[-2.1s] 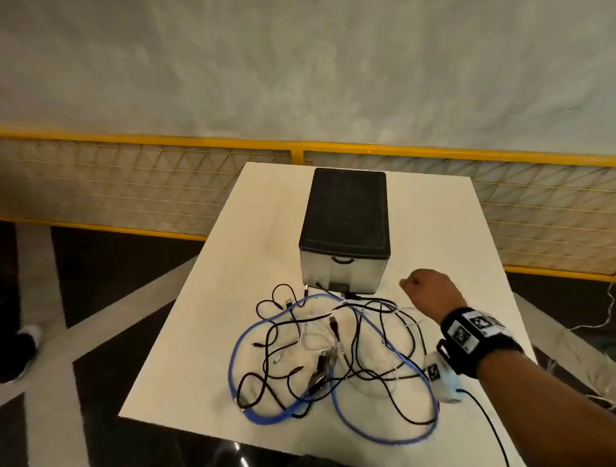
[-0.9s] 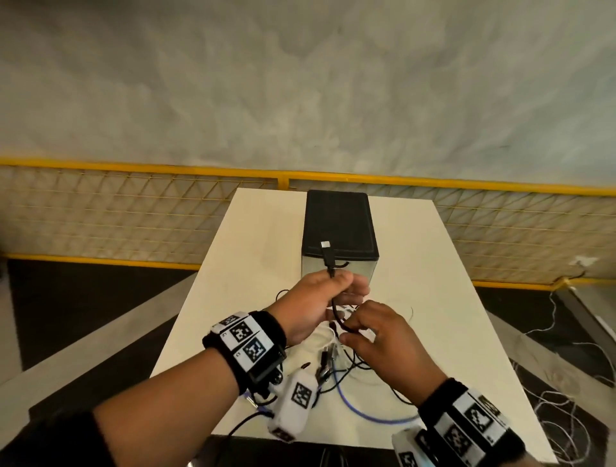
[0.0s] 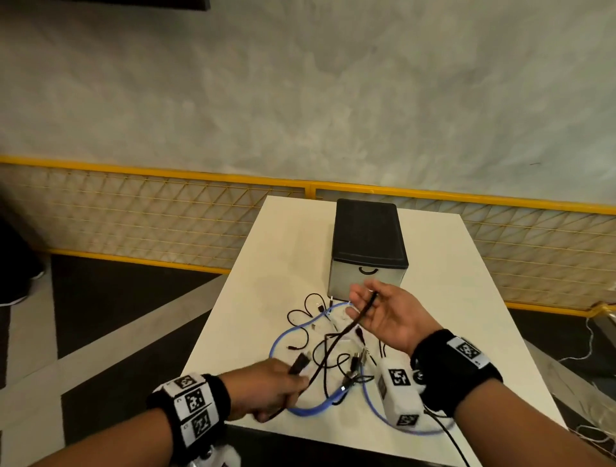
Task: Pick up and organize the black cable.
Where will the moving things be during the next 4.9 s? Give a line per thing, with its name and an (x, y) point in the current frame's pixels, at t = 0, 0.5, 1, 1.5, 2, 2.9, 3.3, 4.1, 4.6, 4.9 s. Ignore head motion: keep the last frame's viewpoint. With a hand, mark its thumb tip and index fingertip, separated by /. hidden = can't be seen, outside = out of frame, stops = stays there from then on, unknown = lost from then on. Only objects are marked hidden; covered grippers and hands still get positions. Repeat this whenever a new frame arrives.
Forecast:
thick black HDMI cable: (332, 347) (351, 349) (361, 351) (338, 370) (337, 355) (347, 356) (347, 367) (314, 397) (322, 381) (322, 373)
long thin black cable: (423, 335) (423, 335) (423, 335) (423, 335) (423, 335) (423, 335) (423, 335) (423, 335) (423, 335) (433, 323)
left hand: (308, 377)/(293, 400) (356, 305)/(360, 314) (329, 398)/(325, 408) (355, 316)/(354, 321) (320, 402)/(305, 398) (339, 381)/(329, 372) (359, 334)/(342, 326) (329, 313)/(314, 326) (316, 285)/(320, 303) (311, 281)/(317, 293)
right hand: (371, 281)/(363, 282) (358, 298)/(343, 295) (377, 273)/(362, 276) (349, 308)/(343, 304) (357, 297)/(344, 299) (365, 284)/(352, 286) (351, 322)/(334, 312) (384, 444)/(376, 434) (411, 442)/(414, 450) (365, 374)/(357, 372)

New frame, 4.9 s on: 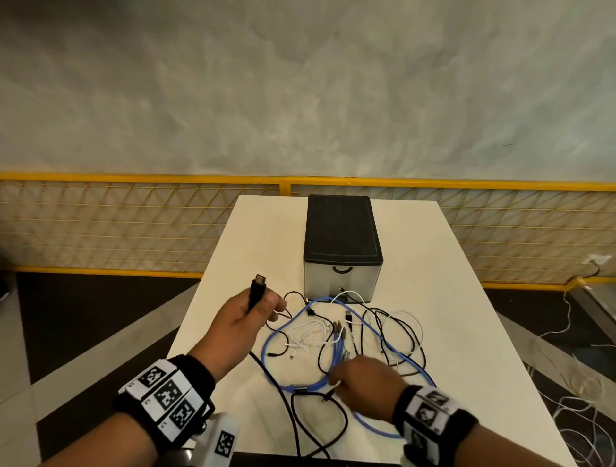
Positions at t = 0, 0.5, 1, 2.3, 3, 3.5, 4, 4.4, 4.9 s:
thick black HDMI cable: (284, 397) (283, 383) (334, 354) (254, 398) (296, 412) (251, 357) (294, 393) (304, 416) (304, 394)
long thin black cable: (390, 345) (371, 333) (350, 343) (351, 394) (342, 389) (341, 439) outside (320, 447) (326, 394)
left hand: (269, 293)/(281, 304) (290, 288)/(296, 296) (339, 254)/(365, 259) (308, 365)/(300, 396) (335, 377)/(325, 369) (296, 291)/(300, 298) (353, 327)/(344, 324) (306, 401)/(289, 391) (348, 351)/(337, 344)
right hand: (340, 383)/(334, 381) (328, 372)/(324, 369) (338, 269)/(339, 267) (376, 256)/(363, 256) (374, 244)/(353, 248) (365, 267)/(343, 269) (349, 267)/(327, 272) (364, 266)/(346, 262) (360, 271)/(343, 276)

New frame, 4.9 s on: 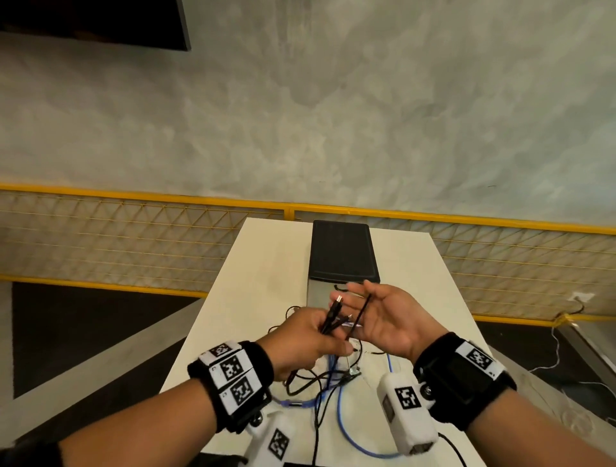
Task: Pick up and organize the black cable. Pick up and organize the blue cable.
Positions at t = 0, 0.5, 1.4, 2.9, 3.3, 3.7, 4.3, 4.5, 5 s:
thick black HDMI cable: (313, 385) (289, 401) (282, 415) (255, 382) (260, 339) (257, 307) (253, 310) (260, 308) (300, 308)
long thin black cable: (351, 332) (350, 359) (345, 350) (283, 418) (285, 361) hidden hidden hidden hidden
thin black USB cable: hidden hidden (299, 357) (299, 357) (299, 357) (287, 351) (286, 327) (297, 283) (319, 269)
left hand: (350, 350)/(342, 342) (324, 380)/(315, 382) (278, 463)/(276, 452) (271, 276)/(274, 313) (273, 258)/(269, 281) (271, 254)/(266, 272) (264, 254)/(265, 271) (272, 250)/(282, 258) (320, 246)/(331, 243)
right hand: (362, 284)/(347, 288) (365, 290)/(351, 287) (395, 267)/(387, 264) (348, 448)/(337, 457) (313, 344)/(308, 343) (293, 309)/(293, 314) (285, 308)/(283, 308) (299, 283)/(288, 277) (334, 256)/(319, 233)

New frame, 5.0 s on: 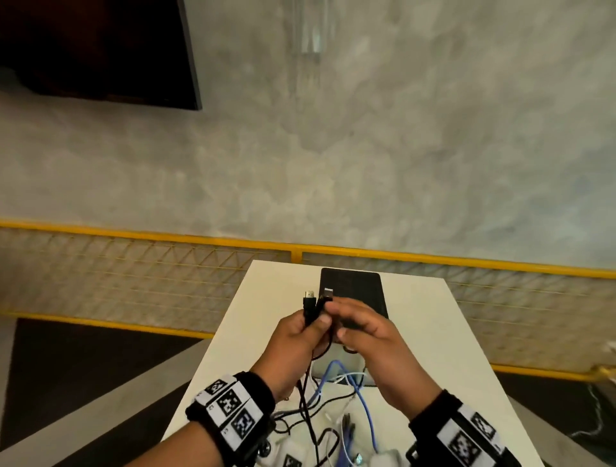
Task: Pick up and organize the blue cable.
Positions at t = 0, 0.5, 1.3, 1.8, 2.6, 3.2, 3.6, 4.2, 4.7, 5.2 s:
thick black HDMI cable: (303, 395) (314, 406) (291, 453) (269, 453) (296, 447) outside outside outside (262, 458) (253, 417)
thin black USB cable: (325, 347) (334, 359) (313, 380) (328, 420) (336, 433) (340, 447) (346, 432) outside hidden hidden
short thin black cable: (282, 402) (282, 402) (282, 402) (282, 402) (282, 402) (282, 402) (282, 402) (282, 402) (282, 402) (272, 393)
left hand: (326, 318)/(339, 315) (328, 324)/(341, 329) (314, 374)/(321, 391) (310, 444)/outside outside (351, 430)/(348, 421) outside (248, 358)/(258, 378) (268, 355)/(282, 382) (249, 340)/(265, 360)
right hand: (342, 337)/(325, 308) (339, 366)/(315, 384) (313, 369)/(308, 390) (359, 360)/(345, 362) (345, 381)/(335, 383) (333, 390)/(315, 393) (364, 365)/(354, 364) unknown

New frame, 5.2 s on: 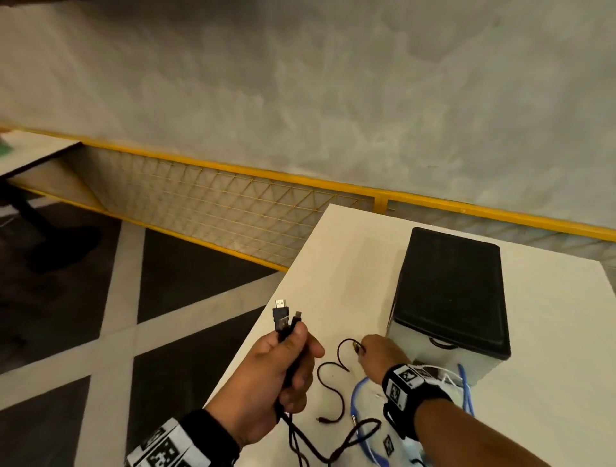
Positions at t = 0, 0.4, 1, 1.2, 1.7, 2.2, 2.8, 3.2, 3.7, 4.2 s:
thick black HDMI cable: (296, 431) (311, 405) outside outside outside outside outside outside outside outside
short thin black cable: (332, 366) (377, 351) outside outside outside outside outside outside hidden outside
blue multi-head cable: (364, 433) (364, 433) (364, 433) (364, 433) (364, 433) (364, 433) (364, 433) (364, 433) (364, 433) outside
left hand: (304, 326)/(322, 354) (329, 300)/(348, 315) (463, 410)/(503, 437) (441, 393)/(473, 422) outside (379, 436)/(377, 445) outside (381, 416)/(399, 444) outside (364, 425)/(377, 450)
right hand: (363, 350)/(363, 355) (392, 328)/(383, 321) outside/(426, 465) outside (479, 424)/(476, 465) (483, 431)/(472, 453) outside outside outside outside

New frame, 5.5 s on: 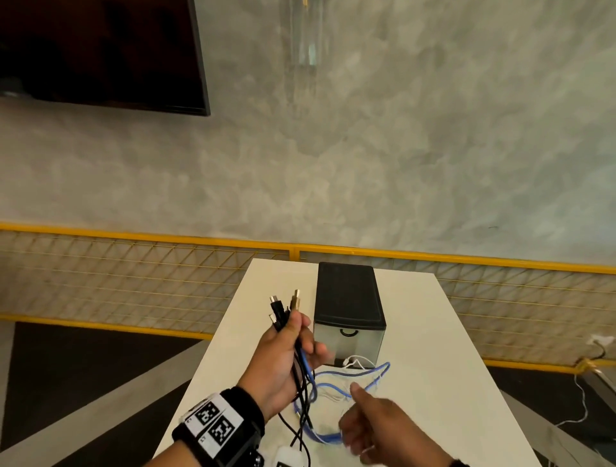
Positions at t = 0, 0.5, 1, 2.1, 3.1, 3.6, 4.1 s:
thick black HDMI cable: (298, 385) (291, 406) (287, 381) (295, 417) (321, 423) (334, 426) (312, 443)
blue multi-head cable: (322, 390) (335, 389) (359, 382) (362, 406) (371, 390) (351, 424) (367, 420)
left hand: (297, 312)/(311, 324) (299, 344)/(308, 368) (317, 371)/(310, 405) (321, 368)/(312, 373) unknown
right hand: (347, 386)/(341, 428) (345, 356)/(342, 364) (370, 329)/(356, 329) (363, 328)/(353, 331) (398, 302)/(389, 304) (359, 343)/(345, 346) (383, 327)/(377, 327)

